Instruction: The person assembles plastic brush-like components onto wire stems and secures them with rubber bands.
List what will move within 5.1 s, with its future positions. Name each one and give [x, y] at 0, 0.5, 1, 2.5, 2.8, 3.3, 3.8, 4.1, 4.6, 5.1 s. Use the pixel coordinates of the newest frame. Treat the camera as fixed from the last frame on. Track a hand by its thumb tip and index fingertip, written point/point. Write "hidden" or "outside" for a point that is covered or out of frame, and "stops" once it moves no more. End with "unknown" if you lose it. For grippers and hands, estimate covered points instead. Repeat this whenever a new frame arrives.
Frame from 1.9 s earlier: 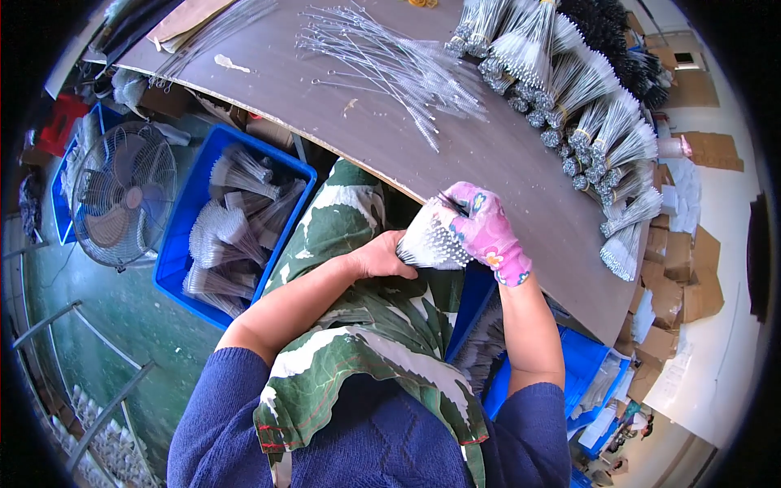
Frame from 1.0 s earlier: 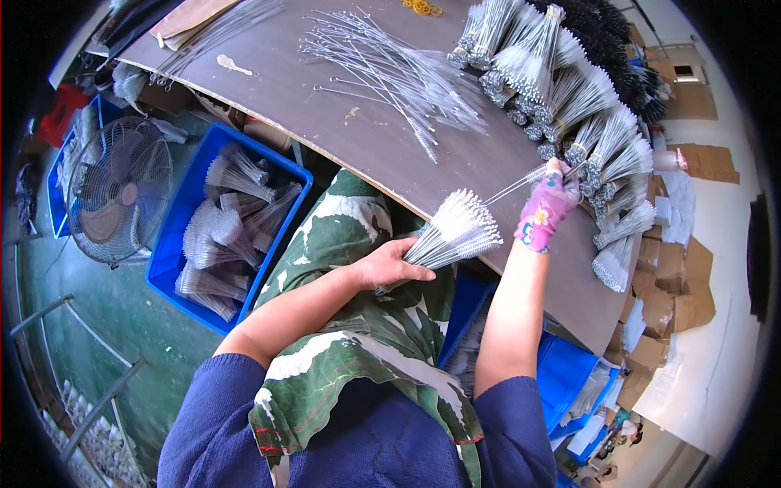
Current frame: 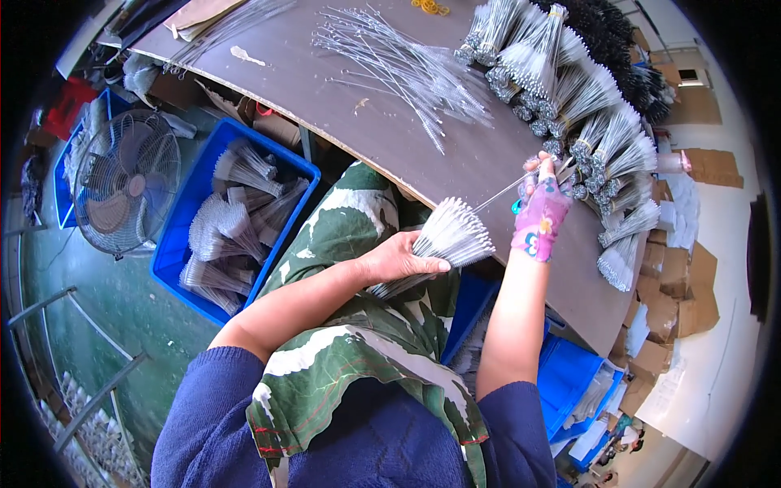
bundle of white wire-stem brushes: [437, 246] [433, 246] [403, 226] [422, 227] [423, 227] [423, 229] [423, 229] [416, 227] [413, 229] [421, 225]
small black thread snips: [563, 168] [552, 187] hidden [471, 254] [462, 261] [489, 266] [464, 263] [456, 241] [457, 235] [456, 256]
pair of thin wire-stem brushes: [500, 194] [498, 200] hidden [518, 181] stops
left hand: [449, 270]/[445, 248] [436, 241]/[439, 235] [399, 217]/[410, 212] [419, 260]/[416, 250] [427, 264]/[418, 260] [427, 262]/[419, 261] [427, 267]/[419, 265] [415, 259]/[408, 250] [402, 246]/[405, 239] [413, 255]/[410, 252]
right hand: [545, 158]/[542, 154] [543, 176]/[536, 173] [575, 232]/[569, 228] [441, 250]/[449, 242] [444, 251]/[445, 254] [471, 255]/[473, 260] [450, 251]/[449, 253] [448, 233]/[451, 217] [439, 230]/[441, 219] [434, 248]/[436, 243]

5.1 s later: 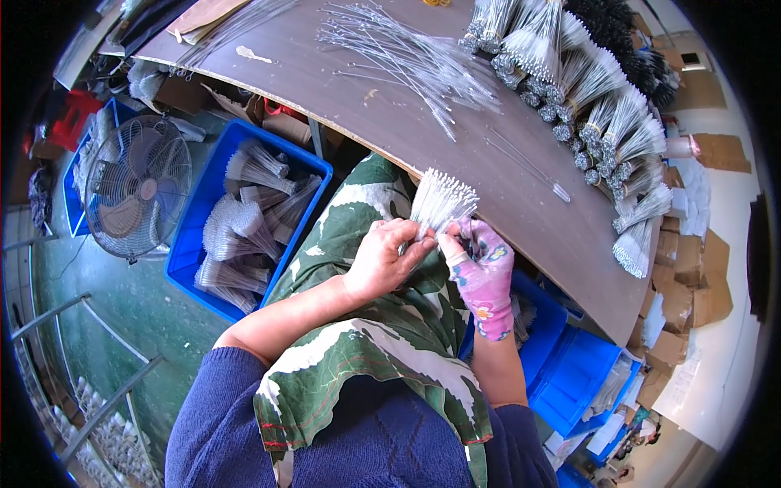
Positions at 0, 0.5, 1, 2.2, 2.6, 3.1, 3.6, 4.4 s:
small black thread snips: [471, 243] [497, 235] [477, 231] [467, 236] [473, 227] [486, 229] [466, 232] [452, 236]
right hand: [448, 235]/[450, 231] [477, 223]/[477, 224] [457, 222]/[465, 208] [445, 229]/[447, 227] [459, 222]/[466, 215] [462, 223]/[466, 215] [450, 226]/[455, 212] [433, 234]/[443, 226]

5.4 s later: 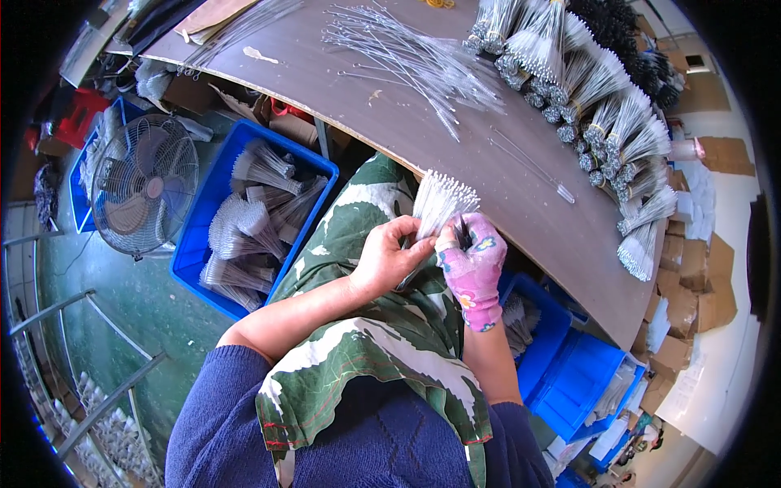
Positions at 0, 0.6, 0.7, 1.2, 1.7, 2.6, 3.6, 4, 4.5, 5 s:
small black thread snips: [463, 233] [472, 247] [469, 246] [474, 245] [474, 250] [476, 245] [478, 246] [468, 239] [484, 251] [484, 251]
left hand: [434, 243]/[427, 236] [439, 249]/[433, 241] [439, 250]/[431, 243] [438, 247]/[424, 243] [439, 250]/[425, 245] [439, 249]/[426, 245] [437, 249]/[427, 243] [438, 251]/[425, 240] [443, 256]/[429, 246] [447, 255]/[444, 254]
right hand: [446, 230]/[453, 229] [452, 240]/[455, 234] [454, 239]/[458, 233] [453, 236]/[457, 235] [453, 240]/[457, 241] [456, 237]/[460, 235] [451, 239]/[458, 227] [452, 236]/[459, 229] [463, 244]/[468, 241] [465, 243]/[467, 245]

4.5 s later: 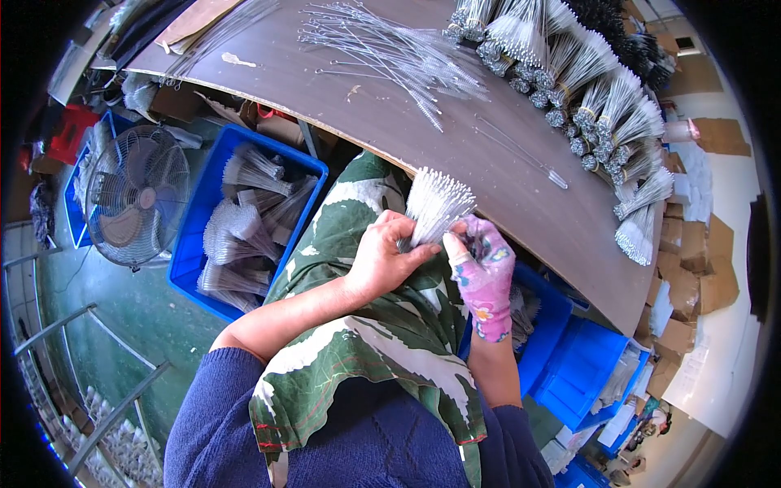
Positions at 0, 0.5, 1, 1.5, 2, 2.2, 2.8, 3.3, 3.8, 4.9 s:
bundle of white wire-stem brushes: [432, 213] [434, 214] [443, 222] [444, 220] [445, 222] [443, 222] [442, 221] [446, 223] stops
small black thread snips: [473, 243] [474, 242] [515, 251] [488, 252] [503, 255] [492, 252] [490, 256] [496, 249] [484, 252] [490, 252]
left hand: [433, 250]/[418, 240] [436, 249]/[434, 247] [445, 255]/[440, 257] [442, 249]/[440, 252] [445, 254]/[440, 258] [444, 252]/[440, 256] [443, 247]/[437, 252] [444, 252]/[441, 257] [446, 246]/[446, 254] [444, 246]/[441, 251]
right hand: [451, 237]/[456, 233] [454, 235]/[456, 237] [492, 247]/[492, 247] [458, 248]/[464, 249] [479, 241]/[479, 245] [467, 247]/[469, 249] [469, 245]/[470, 245] [481, 238]/[482, 244] [461, 242]/[464, 245] [475, 241]/[482, 244]

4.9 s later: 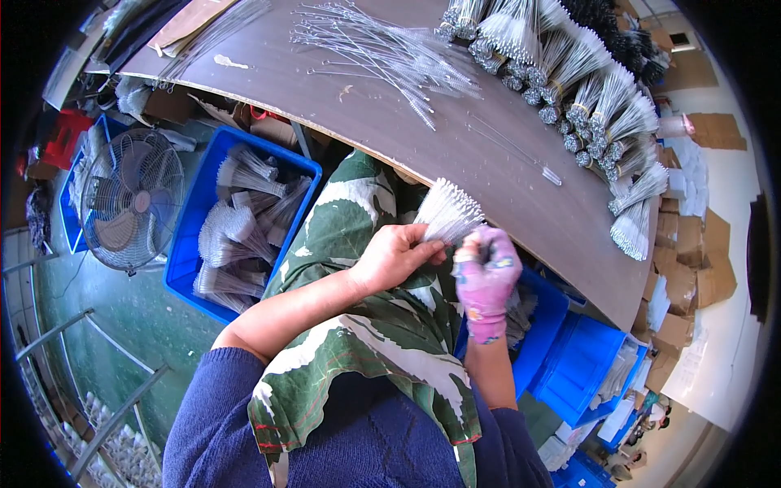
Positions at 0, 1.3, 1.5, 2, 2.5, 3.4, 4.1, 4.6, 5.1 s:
bundle of white wire-stem brushes: [444, 220] [437, 219] [436, 220] [437, 218] [436, 219] [438, 218] [423, 220] stops
small black thread snips: [484, 250] [486, 238] [488, 234] [471, 247] [500, 244] [474, 246] [476, 238] [468, 236] [461, 228]
left hand: [438, 245]/[435, 249] [441, 254]/[425, 242] [437, 252]/[426, 248] [438, 247]/[430, 246] [437, 248]/[427, 246] [437, 245]/[430, 242] [413, 239]/[402, 207] [408, 224]/[415, 219] [430, 260]/[420, 213]
right hand: [469, 239]/[476, 242] [464, 231]/[469, 225] [463, 228]/[465, 224] [451, 238]/[454, 240] [483, 229]/[482, 230] [455, 240]/[458, 238] [457, 234]/[461, 222] [447, 232]/[449, 219] [434, 225]/[447, 206]

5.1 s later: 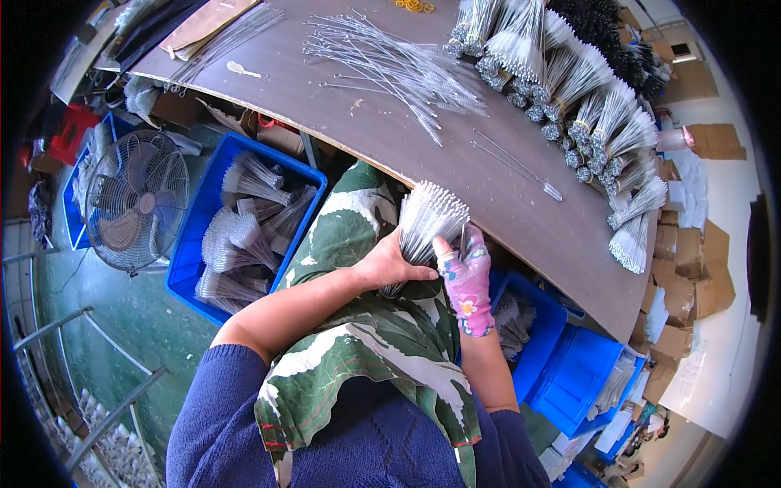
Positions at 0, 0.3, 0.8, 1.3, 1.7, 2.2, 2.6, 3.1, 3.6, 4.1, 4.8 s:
bundle of white wire-stem brushes: [426, 229] [416, 213] [405, 214] [406, 215] [408, 214] [409, 212] [418, 215] [428, 230] [430, 241] [422, 229] [410, 229]
small black thread snips: [464, 242] [445, 244] [465, 233] [469, 219] [445, 220] [460, 216] [476, 185] [452, 191] [450, 208] hidden hidden
left hand: [433, 272]/[424, 226] [432, 241]/[431, 216] [422, 233]/[428, 207] [428, 244]/[426, 220] [425, 242]/[428, 213] [425, 242]/[426, 210] [427, 247]/[430, 218] [423, 247]/[421, 221] [425, 260]/[428, 233] [414, 254]/[420, 231] [405, 260]/[423, 235]
right hand: [438, 239]/[450, 220] [426, 246]/[444, 215] [469, 235]/[459, 224] [443, 224]/[448, 213] [439, 223]/[446, 203] [445, 216]/[450, 207] [459, 177]/[458, 178] [444, 203]/[442, 197] [449, 216]/[446, 196] [553, 110]/[547, 110] [529, 207]/[528, 204]

